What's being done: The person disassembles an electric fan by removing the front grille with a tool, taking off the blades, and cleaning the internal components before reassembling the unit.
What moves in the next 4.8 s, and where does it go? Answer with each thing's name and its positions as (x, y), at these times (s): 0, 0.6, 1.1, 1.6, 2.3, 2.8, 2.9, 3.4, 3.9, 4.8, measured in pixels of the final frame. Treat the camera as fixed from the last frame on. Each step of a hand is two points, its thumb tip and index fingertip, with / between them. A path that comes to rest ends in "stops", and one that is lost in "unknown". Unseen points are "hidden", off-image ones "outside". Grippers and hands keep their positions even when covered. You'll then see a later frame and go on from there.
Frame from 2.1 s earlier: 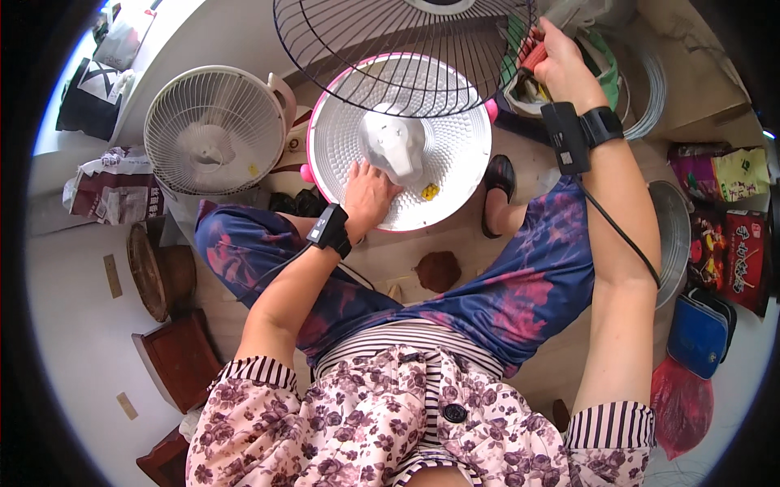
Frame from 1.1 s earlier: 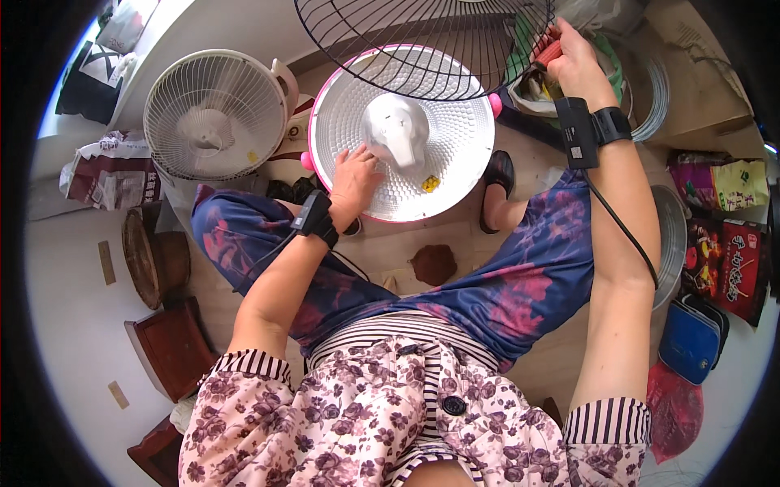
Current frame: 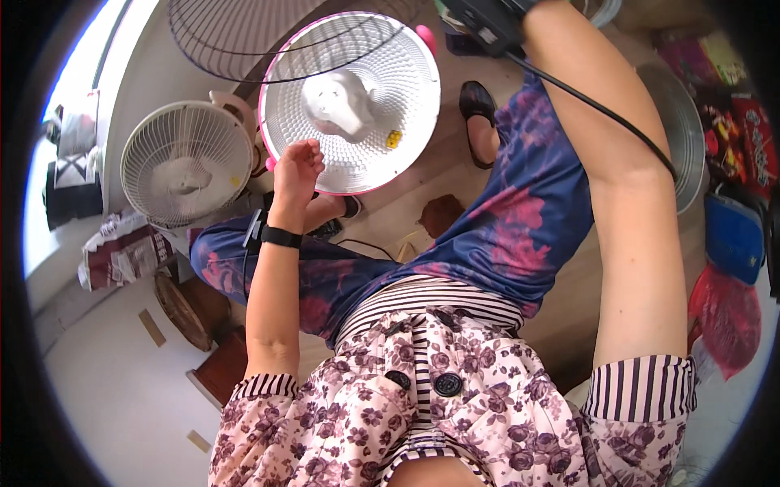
black wire front grille: (286, 24) (252, 6) (260, 3) outside outside outside outside outside (256, 9) (246, 15)
left hand: (305, 143)/(312, 141) (338, 158)/(344, 136) (345, 152)/(335, 145) (350, 150)/(346, 133) (334, 150)/(318, 147) (302, 130)/(302, 122) (306, 123)/(308, 114) (316, 106)/(317, 93) (306, 108)/(307, 96) (265, 106)/(264, 106)

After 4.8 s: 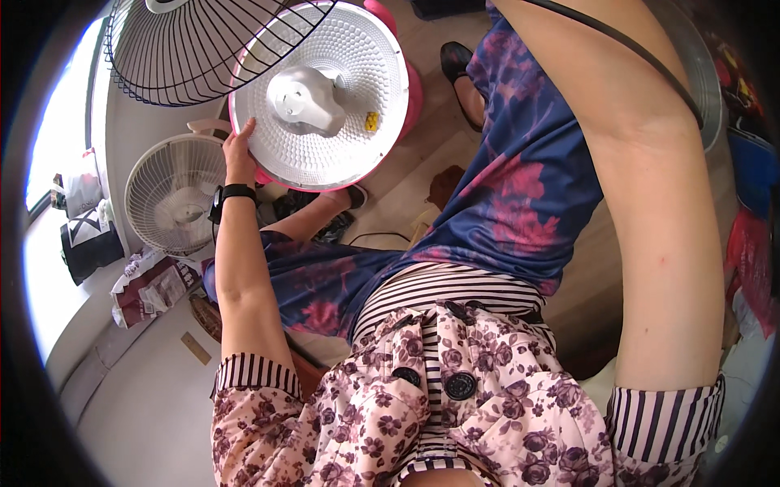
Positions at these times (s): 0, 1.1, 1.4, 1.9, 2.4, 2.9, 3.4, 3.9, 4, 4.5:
black wire front grille: (201, 39) (214, 43) (219, 43) (240, 41) (269, 40) (293, 28) outside outside outside outside
pink fan-style heater with silver dish: (319, 97) (306, 90) (305, 89) (302, 89) (304, 91) (305, 91) (297, 89) (328, 80) (339, 84) (353, 83)
left hand: (251, 115)/(251, 116) (236, 128)/(232, 125) (235, 130)/(231, 127) (238, 133)/(233, 135) (238, 130)/(237, 133) (224, 132)/(236, 136) (228, 132)/(239, 139) (234, 99)/(249, 102) (245, 96)/(262, 101) (272, 98)/(286, 108)

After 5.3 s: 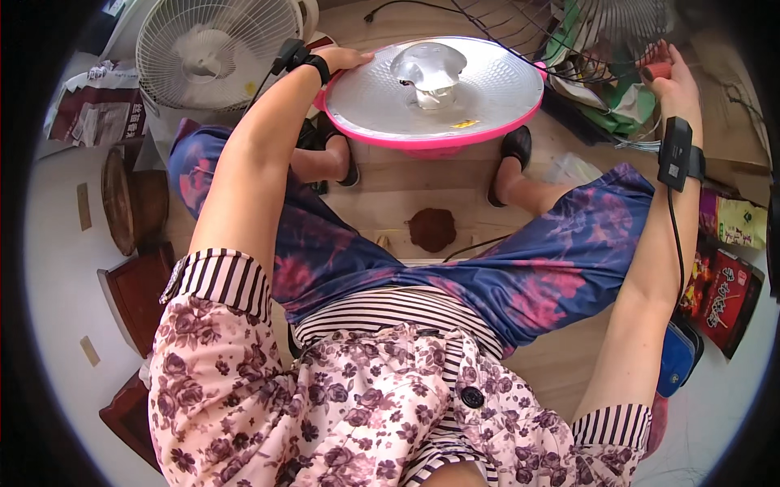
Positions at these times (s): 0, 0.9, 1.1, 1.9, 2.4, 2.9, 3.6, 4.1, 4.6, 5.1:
black wire front grille: (573, 29) (569, 14) (569, 15) (559, 15) (550, 16) (547, 15) (542, 5) (536, 4) outside outside
red-handled screwdriver: (658, 71) (663, 73) (666, 74) (663, 70) (662, 69) (665, 69) (661, 67) (658, 65) (664, 60) (677, 63)
left hand: (376, 54)/(361, 65) (422, 116)/(420, 98) (422, 121)/(418, 100) (417, 107)/(406, 100) (417, 99)/(400, 89) (404, 91)/(410, 79) (414, 104)/(427, 90) (420, 96)/(427, 82) (420, 89)/(429, 77) (400, 54)/(407, 53)
right hand: (654, 68)/(650, 39) (662, 73)/(663, 41) (661, 74)/(664, 41) (659, 67)/(663, 33) (668, 34)/(657, 29) (669, 36)/(659, 31) (663, 35)/(655, 29) (663, 30)/(652, 26) (666, 27)/(655, 21) (677, 34)/(667, 27)

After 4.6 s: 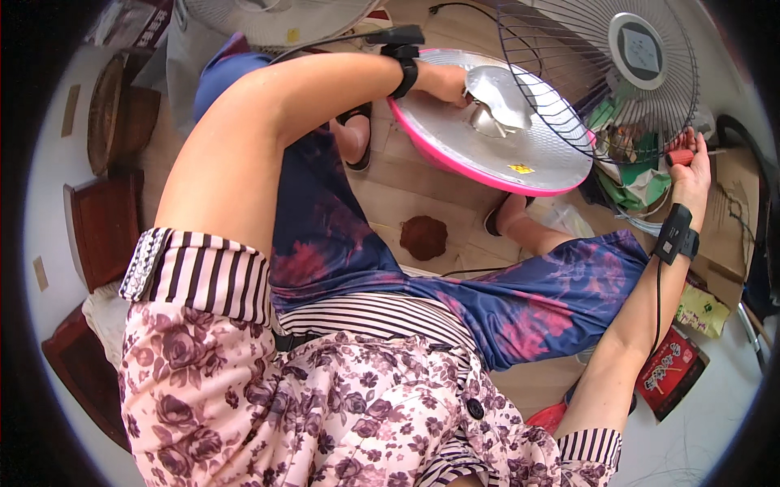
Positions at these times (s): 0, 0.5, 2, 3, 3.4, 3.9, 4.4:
black wire front grille: (600, 68) (621, 61) (593, 67) (583, 79) (577, 78) (578, 81) (589, 89)
red-handled screwdriver: (681, 157) (689, 161) (671, 164) (669, 173) (667, 173) (663, 172) (662, 178)
left hand: (462, 107)/(473, 99) (458, 67)/(462, 68) (439, 54)/(430, 48) (449, 71)/(457, 68) (465, 82)/(473, 78) (455, 80)/(464, 78) (457, 77)/(464, 75)
right hand: (694, 133)/(686, 124) (699, 138)/(693, 130) (690, 138)/(679, 132) (690, 147)/(677, 140) (687, 145)/(675, 138) (686, 149)/(673, 140) (685, 161)/(672, 148)

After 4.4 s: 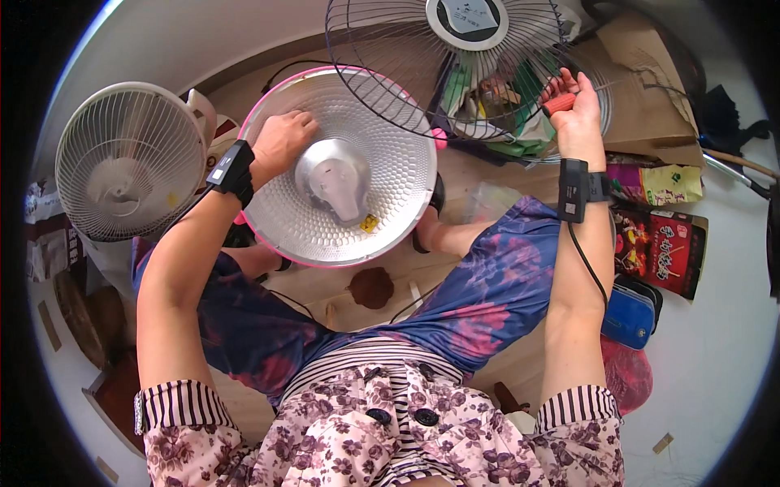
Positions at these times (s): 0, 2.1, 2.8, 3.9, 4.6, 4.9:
black wire front grille: (445, 51) (488, 87) stops
red-handled screwdriver: (562, 103) (567, 112) (371, 101) (397, 86) (442, 127) (387, 217)
left hand: (303, 135)/(308, 129) (314, 138)/(319, 131) (304, 128)/(310, 121) (330, 145)/(335, 139) (328, 138)/(325, 136) (327, 135)/(327, 128)
right hand: (581, 71)/(559, 67) (546, 108)/(548, 116) (365, 113)/(369, 107) (376, 84)/(383, 82) (410, 144)/(415, 145) (388, 248)/(386, 239)

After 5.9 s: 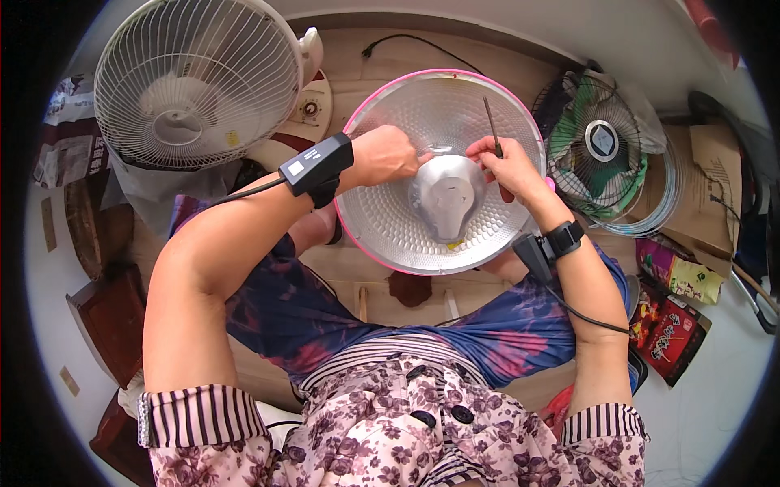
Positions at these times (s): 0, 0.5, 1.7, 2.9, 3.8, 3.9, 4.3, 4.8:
red-handled screwdriver: (498, 149) (492, 146) (504, 134) (516, 130) stops
left hand: (403, 161)/(434, 147) (401, 166)/(428, 148) (422, 148)/(435, 136) (430, 139)/(430, 137) (426, 142)/(429, 137) (424, 139)/(429, 135) (436, 144)/(436, 142) (432, 146)/(437, 138)
right hand: (484, 154)/(470, 152) (476, 150)/(459, 145) (484, 136)/(474, 137) (491, 129)/(484, 130) stops

